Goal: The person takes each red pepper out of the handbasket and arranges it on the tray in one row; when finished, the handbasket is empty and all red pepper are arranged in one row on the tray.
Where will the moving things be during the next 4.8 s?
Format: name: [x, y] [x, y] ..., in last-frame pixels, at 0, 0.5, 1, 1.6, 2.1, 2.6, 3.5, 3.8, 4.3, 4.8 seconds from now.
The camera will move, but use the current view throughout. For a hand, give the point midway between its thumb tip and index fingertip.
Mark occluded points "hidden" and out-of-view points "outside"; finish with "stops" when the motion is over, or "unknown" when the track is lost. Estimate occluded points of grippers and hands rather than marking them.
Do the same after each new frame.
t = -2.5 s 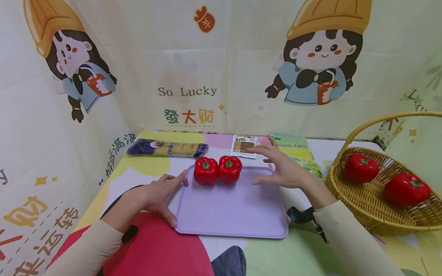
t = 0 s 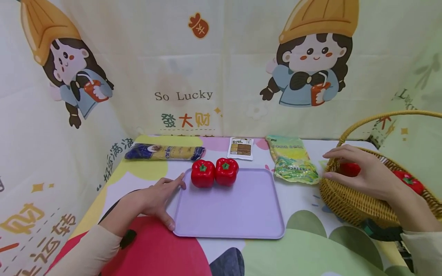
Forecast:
right hand: [328, 171] [337, 169] [343, 165] [353, 158] [353, 156] [352, 159] [351, 167] [348, 166] stops

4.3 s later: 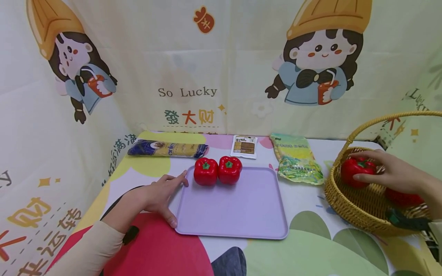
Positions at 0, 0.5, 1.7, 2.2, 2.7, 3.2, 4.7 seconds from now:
red bell pepper: [358, 172] [359, 171] [345, 170] [332, 167] [321, 166] [304, 165] [270, 165]
right hand: [355, 167] [355, 164] [342, 166] [330, 166] [320, 165] [302, 164] [267, 165]

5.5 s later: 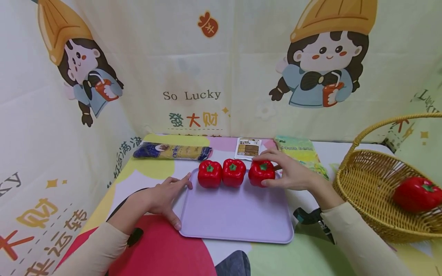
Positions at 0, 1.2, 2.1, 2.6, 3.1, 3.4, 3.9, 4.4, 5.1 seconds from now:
right hand: [258, 174] [253, 177] [254, 176] [253, 175] [258, 174] [265, 174] [283, 173] [294, 172] [309, 171]

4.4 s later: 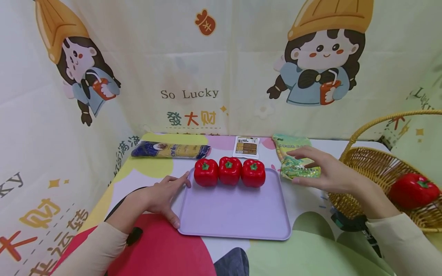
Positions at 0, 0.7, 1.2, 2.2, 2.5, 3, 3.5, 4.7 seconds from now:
right hand: [292, 169] [306, 169] [323, 165] [356, 165] [362, 164] [367, 162] [371, 161] [390, 168]

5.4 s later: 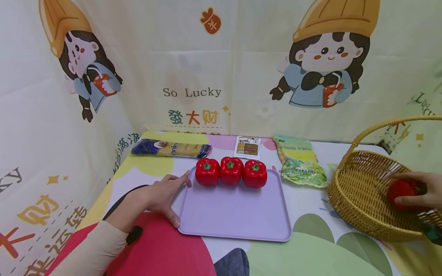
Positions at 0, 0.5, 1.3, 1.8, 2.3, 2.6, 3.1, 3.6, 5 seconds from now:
red bell pepper: hidden hidden [395, 187] [389, 182] [380, 178] [370, 177] [345, 177] [327, 173] [291, 177]

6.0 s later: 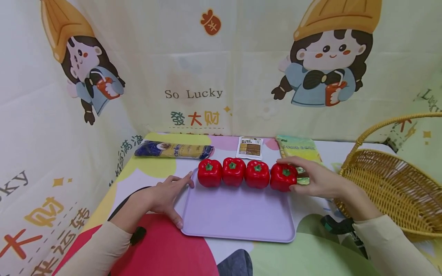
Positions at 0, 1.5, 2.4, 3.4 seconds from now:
red bell pepper: [209, 172] [201, 166] stops
right hand: [284, 178] [279, 172] [254, 164] [220, 160]

